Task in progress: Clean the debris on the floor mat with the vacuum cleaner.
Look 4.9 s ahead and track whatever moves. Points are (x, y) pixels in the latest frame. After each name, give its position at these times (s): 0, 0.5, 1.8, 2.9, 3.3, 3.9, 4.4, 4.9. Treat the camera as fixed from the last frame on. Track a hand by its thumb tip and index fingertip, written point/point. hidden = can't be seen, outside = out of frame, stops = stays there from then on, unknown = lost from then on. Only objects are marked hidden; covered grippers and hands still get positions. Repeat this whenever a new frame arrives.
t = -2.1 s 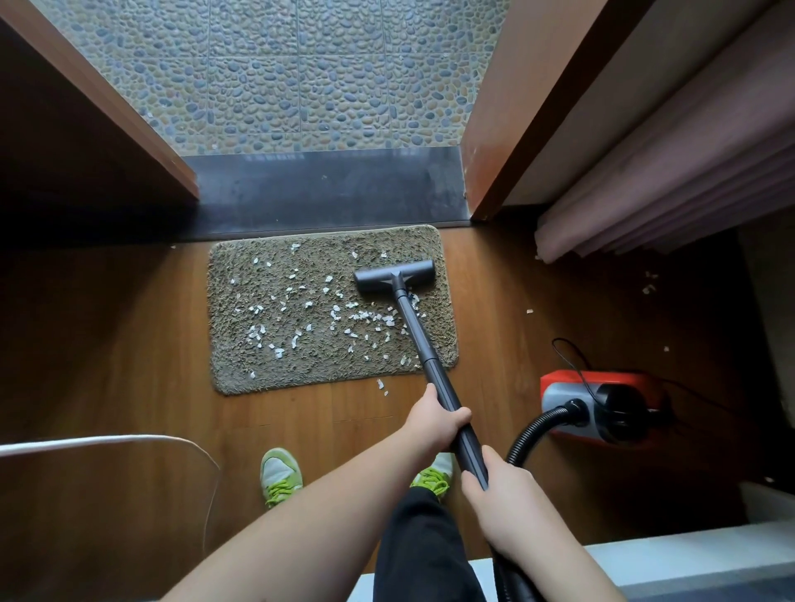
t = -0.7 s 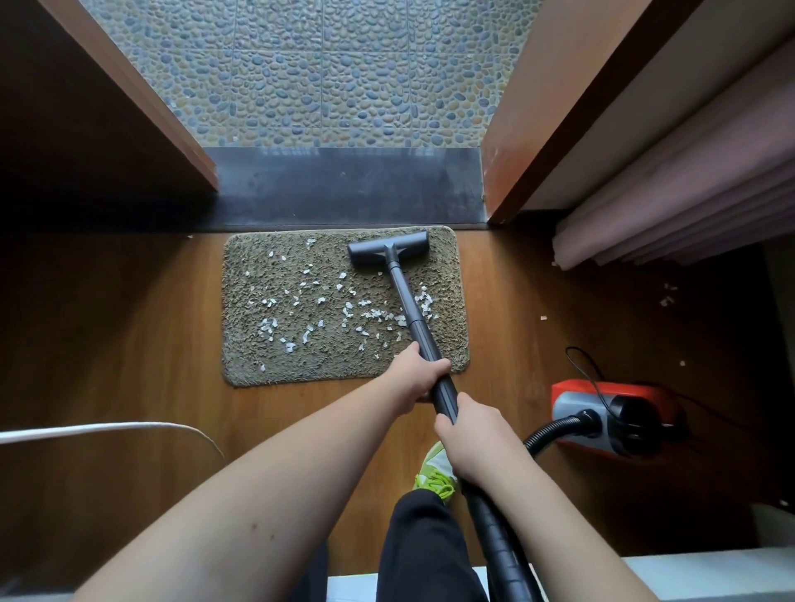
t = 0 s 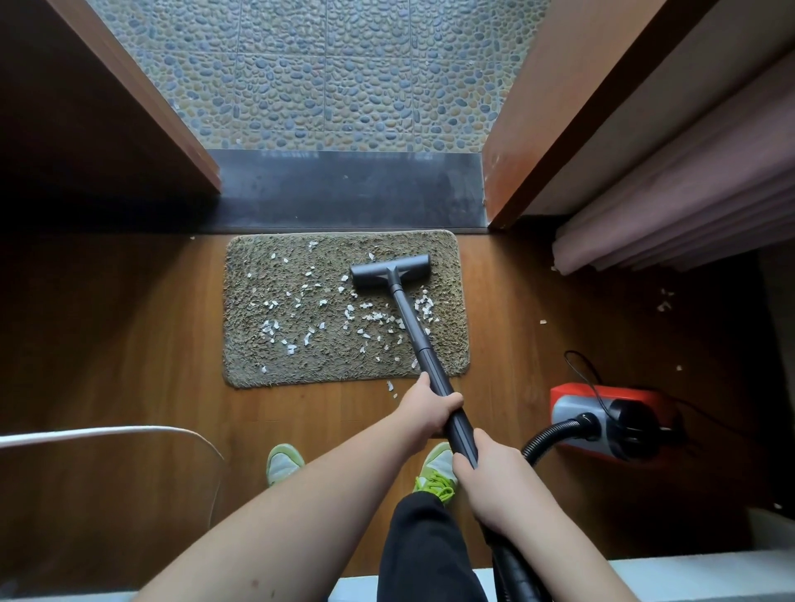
black vacuum wand with floor nozzle: (425, 350) (429, 378) (434, 365) (395, 315) (398, 328) (411, 355) (362, 336) (284, 310)
left hand: (458, 395)/(443, 383) (473, 427)/(442, 405) (476, 416)/(453, 401) (425, 352)/(415, 344) (433, 369)/(421, 363) (451, 403)/(435, 392) (404, 379)/(393, 367) (332, 342)/(324, 338)
right hand: (458, 445)/(468, 453) (465, 484)/(472, 467) (471, 469)/(479, 467) (419, 393)/(429, 397) (428, 415)/(441, 420) (448, 455)/(457, 446) (404, 431)/(416, 417) (320, 388)/(335, 376)

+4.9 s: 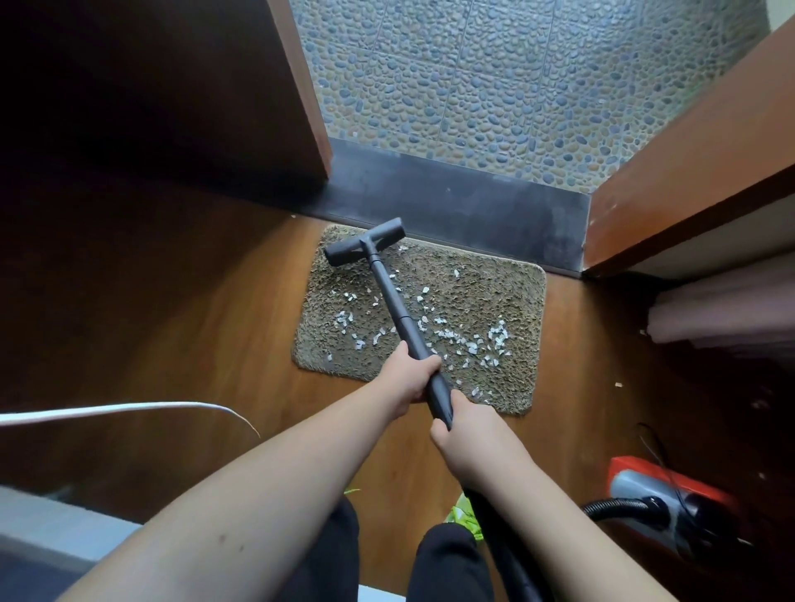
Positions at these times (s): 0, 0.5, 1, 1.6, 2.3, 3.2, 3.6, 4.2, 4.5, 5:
black vacuum wand with floor nozzle: (404, 320) (368, 309) (391, 330) (411, 358) (398, 341) (438, 390) (444, 402) (380, 324) (362, 297) (370, 307)
left hand: (437, 361)/(428, 355) (406, 341)/(395, 338) (431, 366)/(419, 361) (453, 399)/(437, 392) (445, 382)/(422, 373) (485, 435)/(453, 415) (489, 453)/(447, 422) (422, 360)/(406, 357) (404, 328)/(387, 326) (415, 341)/(397, 339)
right hand: (437, 411)/(446, 401) (398, 386)/(410, 384) (431, 417)/(440, 421) (456, 457)/(463, 463) (442, 434)/(449, 444) (490, 502)/(490, 492) (495, 523)/(497, 483) (418, 410)/(426, 415) (392, 375)/(399, 379) (409, 388)/(418, 395)

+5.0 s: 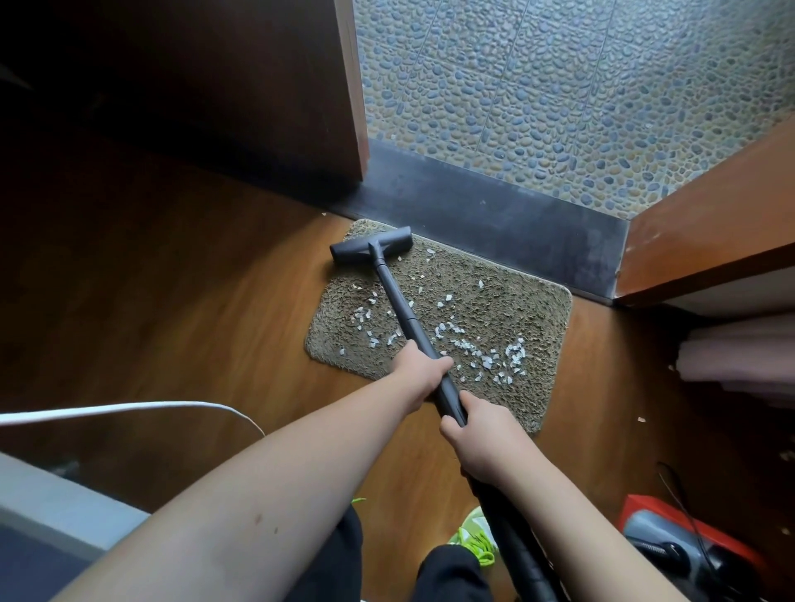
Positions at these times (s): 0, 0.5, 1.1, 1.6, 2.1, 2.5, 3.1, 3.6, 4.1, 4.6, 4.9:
black vacuum wand with floor nozzle: (409, 321) (427, 348) (430, 343) (413, 309) (435, 340) (449, 359) (457, 380) (460, 332) (481, 361) (500, 401) (482, 370)
left hand: (450, 360)/(429, 356) (469, 392)/(448, 385) (469, 389)/(445, 374) (446, 337)/(432, 336) (471, 374)/(452, 373) (483, 396)/(463, 389) (494, 422)/(471, 409) (495, 365)/(473, 360) (518, 402)/(492, 394) (537, 449)/(504, 428) (516, 414)/(492, 403)
right hand: (447, 414)/(455, 421) (473, 452)/(483, 457) (472, 451)/(477, 458) (436, 390)/(443, 392) (471, 433)/(481, 440) (491, 461)/(502, 465) (507, 498)/(518, 513) (489, 422)/(496, 429) (527, 469)/(534, 481) (553, 528)/(557, 533) (529, 487)/(532, 494)

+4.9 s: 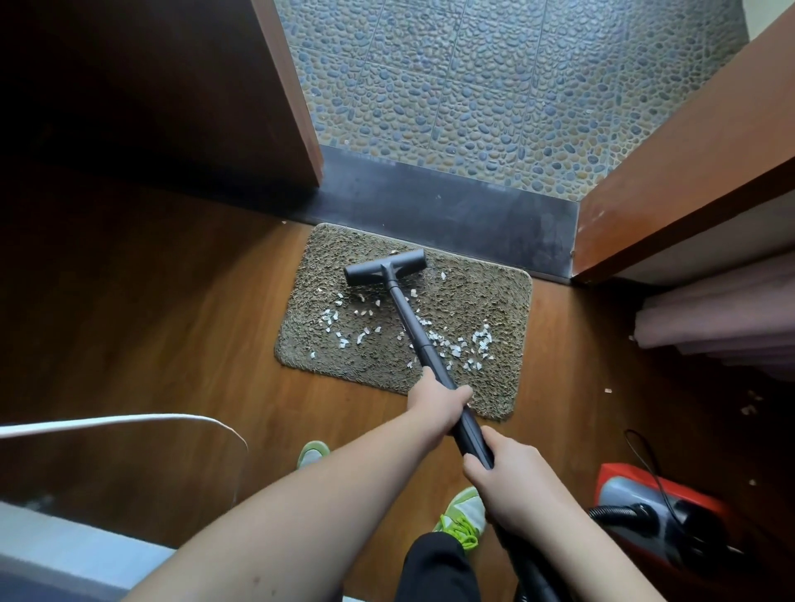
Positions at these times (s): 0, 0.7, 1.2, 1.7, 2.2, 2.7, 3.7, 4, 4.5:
black vacuum wand with floor nozzle: (425, 349) (417, 323) (440, 365) (455, 393) (376, 367) (351, 374) (426, 442) (427, 444) (362, 373)
left hand: (464, 388)/(444, 382) (456, 358)/(437, 356) (482, 407)/(454, 395) (495, 442)/(460, 416) (425, 406)/(402, 395) (400, 399)/(380, 393) (475, 487)/(445, 468) (473, 491)/(448, 473) (405, 403)/(390, 405)
right hand: (467, 451)/(472, 458) (446, 409)/(455, 417) (485, 469)/(490, 477) (506, 516)/(509, 517) (431, 475)/(433, 470) (397, 464)/(407, 463) (484, 577)/(483, 554) (488, 591)/(486, 572) (404, 474)/(417, 473)

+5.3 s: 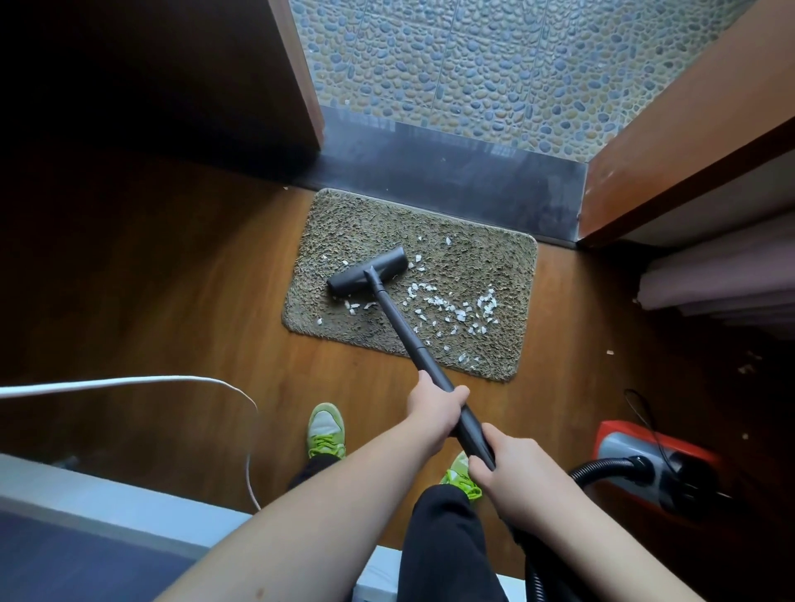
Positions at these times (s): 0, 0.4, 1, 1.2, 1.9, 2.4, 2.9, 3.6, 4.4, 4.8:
black vacuum wand with floor nozzle: (419, 353) (449, 370) (492, 394) (482, 382) (463, 336) (485, 376) (496, 400) (521, 425) (547, 427) (546, 396)
left hand: (463, 389)/(443, 384) (493, 412)/(449, 387) (533, 446)/(483, 410) (522, 435)/(473, 400) (503, 375)/(480, 370) (521, 421)/(480, 393) (534, 445)/(490, 413) (559, 473)/(510, 432) (570, 474)/(528, 435) (572, 441)/(543, 425)
right hand: (472, 449)/(480, 452) (506, 479)/(509, 469) (551, 518)/(553, 475) (537, 509)/(532, 471) (509, 435)/(518, 447) (534, 490)/(536, 483) (549, 526)/(547, 521) (574, 552)/(575, 517) (593, 562)/(586, 558) (585, 511)/(594, 524)

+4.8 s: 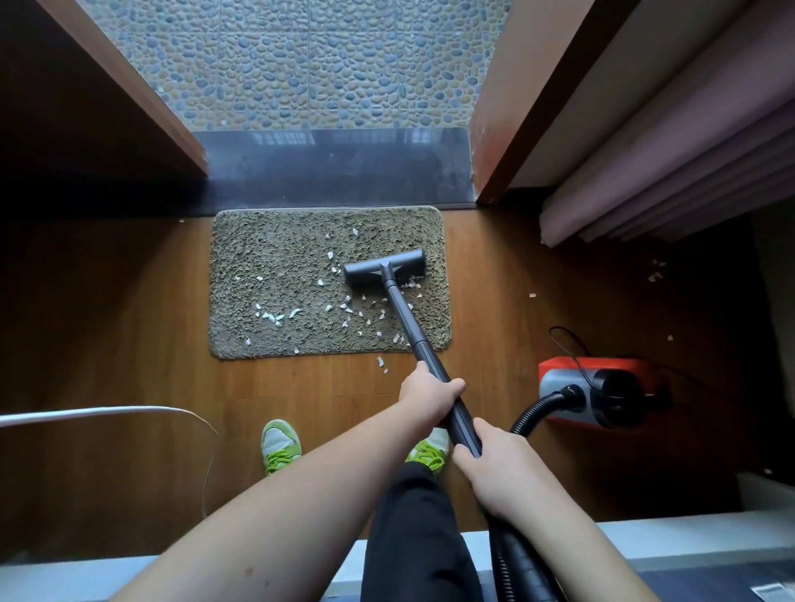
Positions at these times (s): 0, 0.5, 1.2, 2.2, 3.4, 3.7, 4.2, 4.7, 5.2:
black vacuum wand with floor nozzle: (420, 345) (414, 331) (422, 363) (409, 339) (424, 380) (433, 395) (387, 361) (303, 325) (249, 300)
left hand: (460, 380)/(436, 375) (460, 364)/(434, 361) (462, 403)/(432, 386) (451, 374)/(427, 370) (465, 419)/(438, 411) (470, 435)/(438, 416) (432, 396)/(409, 394) (345, 349)/(334, 351) (299, 318)/(289, 322)
right hand: (458, 438)/(468, 447) (452, 416)/(463, 429) (463, 467)/(465, 451) (446, 429)/(458, 441) (469, 491)/(477, 496) (477, 513)/(480, 512) (430, 460)/(435, 459) (336, 401)/(351, 399) (280, 364)/(294, 361)

